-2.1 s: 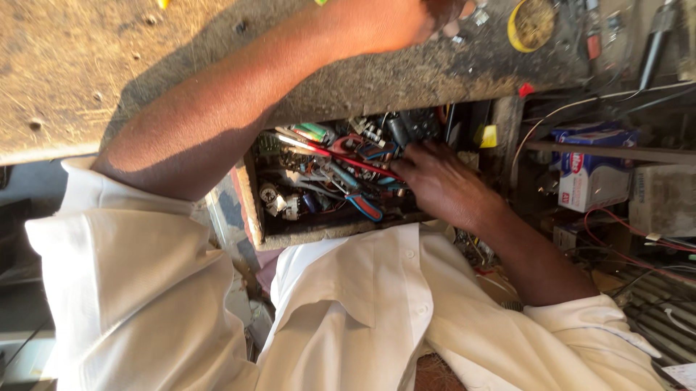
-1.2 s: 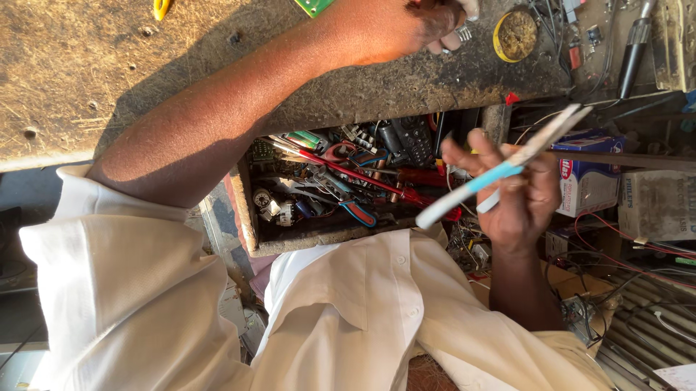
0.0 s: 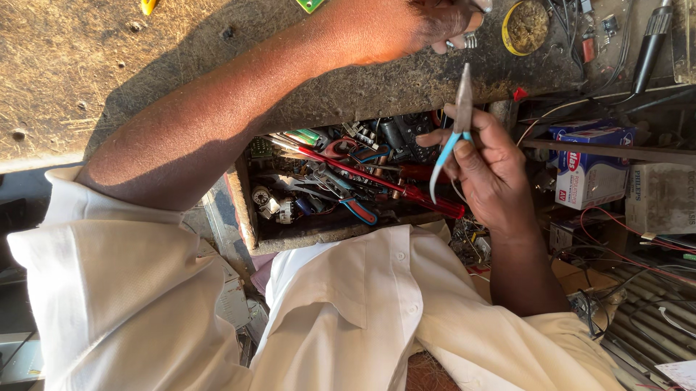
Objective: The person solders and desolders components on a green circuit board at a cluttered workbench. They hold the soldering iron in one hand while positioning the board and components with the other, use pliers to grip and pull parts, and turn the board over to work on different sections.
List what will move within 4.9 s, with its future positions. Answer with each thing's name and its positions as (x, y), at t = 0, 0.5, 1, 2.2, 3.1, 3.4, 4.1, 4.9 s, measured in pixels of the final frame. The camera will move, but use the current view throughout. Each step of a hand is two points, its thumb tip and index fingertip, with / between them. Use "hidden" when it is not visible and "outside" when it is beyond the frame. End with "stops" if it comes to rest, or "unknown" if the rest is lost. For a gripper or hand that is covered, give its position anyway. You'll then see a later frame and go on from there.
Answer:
blue-handled needle-nose pliers: (461, 130) (459, 117) (459, 116) (459, 119) (459, 122) (463, 122) (542, 107) (547, 56)
small metal component with pins: (470, 41) (469, 46) (468, 47) (462, 50) (468, 45) (470, 45) (485, 39) (473, 48)
left hand: (461, 26)/(471, 17) (469, 26)/(472, 22) (465, 29)/(473, 23) (469, 23)/(475, 21) (468, 18)/(469, 26) (469, 12)/(477, 14) (477, 24)/(492, 11) (470, 31)/(479, 36)
right hand: (460, 140)/(451, 112) (459, 131)/(449, 97) (459, 130)/(450, 94) (458, 127)/(445, 96) (459, 135)/(451, 97) (468, 133)/(454, 96) (490, 110)/(521, 104) (481, 54)/(530, 43)

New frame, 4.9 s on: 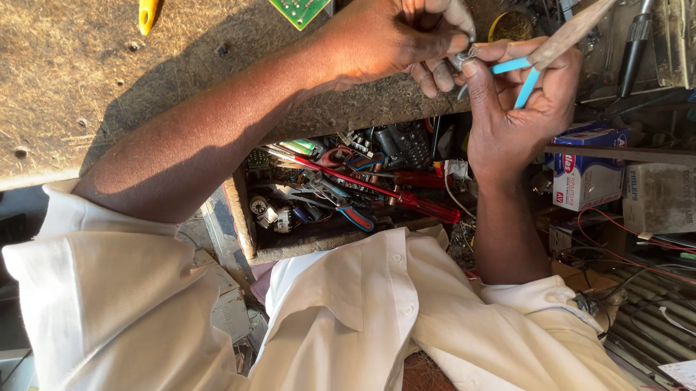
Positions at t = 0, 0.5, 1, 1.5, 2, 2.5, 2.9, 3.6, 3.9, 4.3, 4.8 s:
blue-handled needle-nose pliers: (535, 63) (554, 63) (544, 66) (543, 62) (538, 59) (541, 54) (521, 112) (482, 121) stops
small metal component with pins: (463, 56) (476, 49) (473, 49) (475, 49) (467, 51) (468, 51) (470, 49) (469, 63) (467, 65) stops
left hand: (459, 41)/(468, 46) (453, 57)/(462, 49) (451, 59)/(462, 50) (453, 56)/(461, 49) (452, 58)/(463, 46) (448, 61)/(456, 48) (431, 54)/(457, 42) (429, 67)/(458, 45) (432, 69)/(457, 51) (428, 68)/(455, 48) (445, 70)/(457, 67)
right hand: (471, 62)/(517, 51) (477, 55)/(535, 45) (474, 54)/(524, 56) (483, 53)/(529, 43) (484, 52)/(519, 48) (483, 54)/(521, 38) (514, 122)/(503, 93) (479, 143)/(464, 114) (479, 142)/(463, 113) (476, 139)/(461, 114) (484, 139)/(464, 119)

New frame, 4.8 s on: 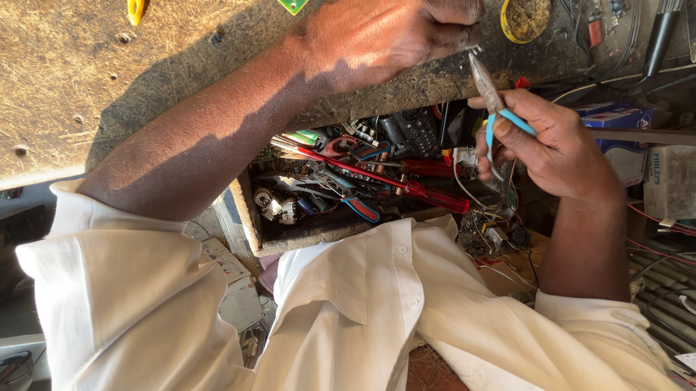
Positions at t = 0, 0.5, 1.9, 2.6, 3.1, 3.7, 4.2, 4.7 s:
blue-handled needle-nose pliers: (496, 106) (501, 111) (503, 134) (379, 155) stops
small metal component with pins: (474, 49) (473, 55) (474, 43) (479, 21) (480, 31) (478, 31) (477, 34) (475, 37)
left hand: (453, 52)/(467, 49) (463, 63)/(483, 48) (465, 48)/(491, 42) (457, 17)/(467, 10) (459, 29)/(466, 32) (459, 34)/(467, 34) (463, 40)/(469, 37) (462, 41)/(465, 43)
right hand: (495, 125)/(474, 104) (502, 128)/(477, 109) (499, 157)/(476, 131) (455, 116)/(462, 112) (475, 36)/(505, 34) (481, 39)/(497, 38) (477, 35)/(497, 22) (477, 40)/(494, 30)

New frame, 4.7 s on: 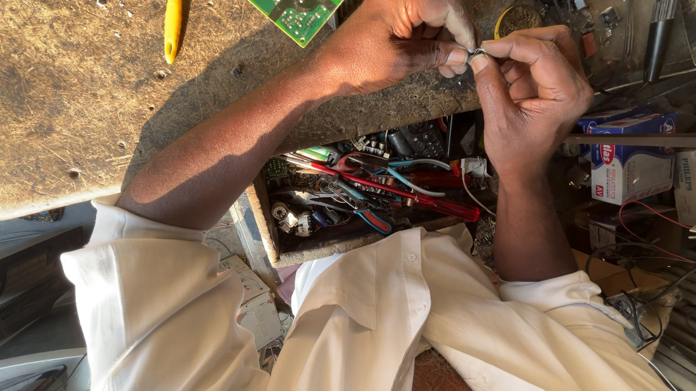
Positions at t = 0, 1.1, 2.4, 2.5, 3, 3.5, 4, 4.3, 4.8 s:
small metal component with pins: (475, 53) (472, 50) (471, 45) (470, 44) (463, 49) (460, 46) (466, 39) stops
left hand: (463, 58)/(466, 59) (460, 55)/(470, 49) (464, 47)/(467, 48) (463, 45)/(469, 48) (463, 42)/(452, 51) (461, 33)/(444, 43) (464, 24)/(465, 39) (462, 40)/(471, 33) (464, 59)/(476, 38)
right hand: (478, 56)/(493, 46) (465, 58)/(486, 47) (482, 43)/(483, 37) (478, 43)/(477, 37) (476, 44)/(477, 40) (476, 42)/(477, 39) (476, 44)/(481, 37) (478, 42)/(482, 41) (477, 41)/(488, 33)

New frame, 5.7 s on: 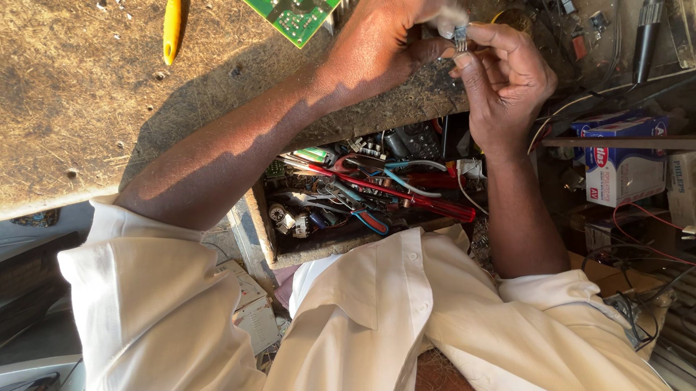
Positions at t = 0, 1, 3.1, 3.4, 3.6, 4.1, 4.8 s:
green circuit board: (296, 15) (296, 15) outside outside (327, 8) (330, 50) (390, 88)
left hand: (444, 52)/(457, 24) (451, 42)/(458, 22) outside outside (311, 0)/outside (330, 112)/(335, 79) (401, 157)/(365, 122)
right hand: (460, 55)/(475, 31) (444, 57)/(486, 31) outside (427, 18)/(433, 8) (435, 9)/(439, 3) outside (461, 18)/(463, 10)

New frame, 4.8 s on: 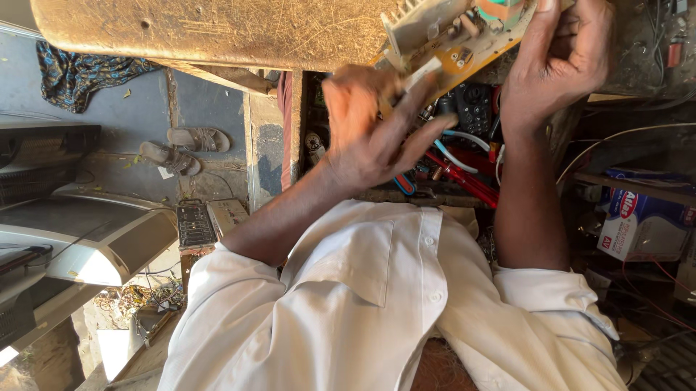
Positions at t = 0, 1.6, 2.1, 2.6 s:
green circuit board: (462, 46) (464, 26) (403, 38) (394, 19)
left hand: (448, 121)/(431, 68) (440, 72)/outside (425, 4)/(416, 4) outside
right hand: (554, 1)/outside outside unknown

